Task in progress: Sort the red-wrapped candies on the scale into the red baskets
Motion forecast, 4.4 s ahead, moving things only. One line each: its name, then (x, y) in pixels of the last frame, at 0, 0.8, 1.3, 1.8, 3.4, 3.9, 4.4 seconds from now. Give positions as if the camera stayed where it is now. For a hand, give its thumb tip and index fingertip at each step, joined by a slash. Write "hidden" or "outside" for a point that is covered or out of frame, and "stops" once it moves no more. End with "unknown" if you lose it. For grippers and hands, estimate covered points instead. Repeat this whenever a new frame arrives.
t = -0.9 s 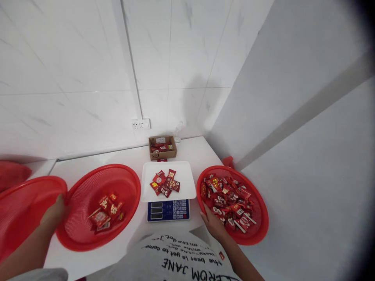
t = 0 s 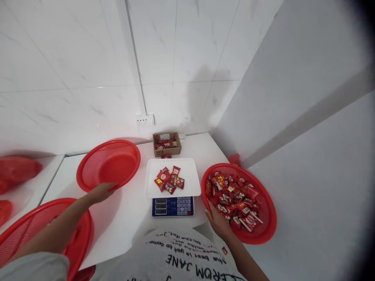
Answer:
red plastic basket: (109, 166) (118, 169) stops
bunch of red and yellow candy packets: (163, 181) (166, 177) (164, 179) hidden hidden (117, 181) (117, 181)
bunch of red patterned candy packets: (177, 178) (177, 178) (177, 178) (177, 178) (129, 172) (130, 177) (130, 177)
left hand: (113, 189)/(117, 183) (171, 186)/(167, 171) (167, 182)/(167, 173) unknown
right hand: (206, 210)/(207, 200) (206, 209)/(207, 199) (206, 210)/(207, 199) (206, 210)/(207, 200) (206, 209)/(207, 199) (208, 197)/(208, 188) (215, 204)/(208, 192)

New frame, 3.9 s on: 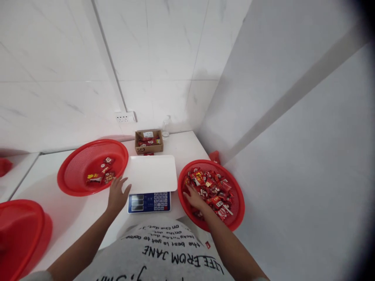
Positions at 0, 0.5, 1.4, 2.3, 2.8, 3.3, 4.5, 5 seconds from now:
small orange-red candy: hidden hidden hidden hidden hidden (195, 191) (147, 165) (147, 165)
left hand: (129, 183)/(128, 178) (145, 193)/(145, 188) (167, 200)/(169, 198) (164, 205)/(168, 203) (128, 210)/(132, 208) (138, 205)/(142, 204) (114, 183)/(119, 179) (106, 188)/(108, 185)
right hand: (184, 192)/(186, 184) (191, 199)/(186, 188) (185, 197)/(184, 190) (190, 197)/(189, 191) (183, 194)/(182, 193) (191, 190)/(191, 187) unknown

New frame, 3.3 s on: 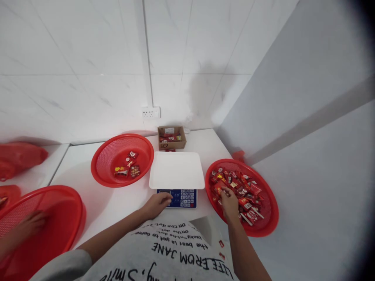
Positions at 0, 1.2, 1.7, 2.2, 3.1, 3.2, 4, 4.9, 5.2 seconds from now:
small orange-red candy: (220, 190) (172, 160) stops
dark red candy packet: hidden hidden hidden hidden hidden hidden (189, 181) (175, 177) (175, 177)
small orange-red candy: hidden hidden hidden hidden hidden hidden (194, 187) (185, 175) (185, 175)
left hand: (171, 200)/(174, 200) (143, 177)/(146, 173) (137, 181)/(138, 178) (177, 194)/(178, 192) (207, 200)/(209, 199) (208, 199)/(211, 198) (192, 178)/(187, 184) (187, 173)/(181, 164) (193, 181)/(188, 171)

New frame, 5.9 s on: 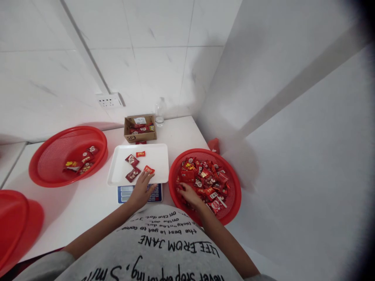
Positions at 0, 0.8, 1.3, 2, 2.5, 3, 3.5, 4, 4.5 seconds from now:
red and white candy packet: hidden (172, 186) (165, 188) (140, 178) stops
small orange-red candy: hidden hidden hidden hidden hidden (183, 188) (162, 180) (153, 173) (170, 189)
left hand: (155, 184)/(154, 175) (173, 191)/(173, 193) (166, 191)/(162, 195) (142, 180)/(136, 176) (145, 186)/(138, 177) (161, 191)/(161, 188) (161, 182)/(161, 184) (152, 174)/(151, 173) (168, 190)/(170, 188)
right hand: (177, 189)/(176, 185) (174, 190)/(174, 184) (169, 188)/(167, 188) (181, 198)/(176, 191) (179, 198)/(173, 190) (184, 189)/(181, 183) (171, 190)/(168, 182) (178, 193)/(175, 188) (173, 193)/(170, 185)

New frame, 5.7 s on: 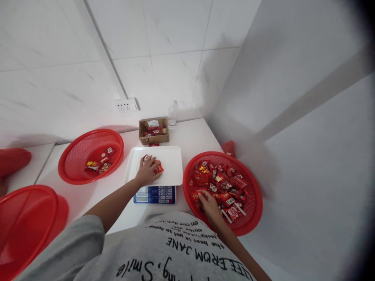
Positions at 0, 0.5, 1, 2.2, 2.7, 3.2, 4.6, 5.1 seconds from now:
red plastic basket: (23, 229) (23, 229) (23, 229) (23, 229) outside (11, 257) (51, 219) (73, 182)
dark red candy packet with white logo: (145, 159) (151, 157) (153, 160) stops
left hand: (161, 172)/(160, 161) (161, 175)/(162, 163) (161, 168)/(158, 158) (154, 182)/(152, 170) (67, 206)/(47, 207) (97, 195)/(89, 186) (119, 195)/(112, 181) (111, 188)/(115, 174)
right hand: (198, 193)/(197, 193) (199, 193)/(197, 193) (200, 195)/(198, 194) (201, 197)/(199, 197) (188, 194)/(193, 184) (185, 195)/(190, 186) stops

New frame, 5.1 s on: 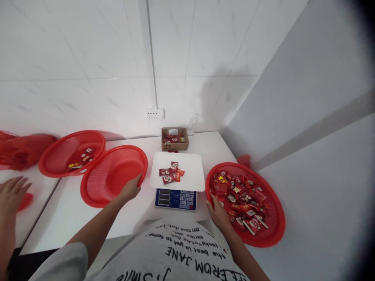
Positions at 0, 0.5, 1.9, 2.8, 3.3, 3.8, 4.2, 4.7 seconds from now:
red plastic basket: (114, 176) (124, 166) stops
dark red candy packet with white logo: (174, 165) (174, 165) (174, 165) (168, 164) (115, 175) stops
small orange-red candy: (180, 172) (180, 172) (180, 172) (172, 165) (157, 172) (138, 180) stops
dark red candy packet: (164, 172) (164, 172) (143, 164) stops
small orange-red candy: (177, 177) (177, 177) (177, 177) (172, 167) (156, 174) (136, 182) stops
red and white candy packet: (168, 179) (168, 179) (138, 165) stops
red candy packet with white patch: hidden hidden hidden hidden hidden hidden (224, 193) (171, 181)
left hand: (138, 186)/(141, 174) (147, 181)/(147, 171) (157, 165)/(152, 156) (173, 166)/(172, 165) (142, 173)/(140, 169) (174, 188)/(177, 185) (186, 194)/(187, 191) (173, 178)/(173, 178)
right hand: (208, 201)/(209, 194) (208, 201)/(209, 194) (207, 201)/(209, 194) (208, 201)/(209, 194) (214, 205)/(218, 197) (214, 201)/(213, 202) (221, 191)/(219, 192) (204, 196)/(203, 193)

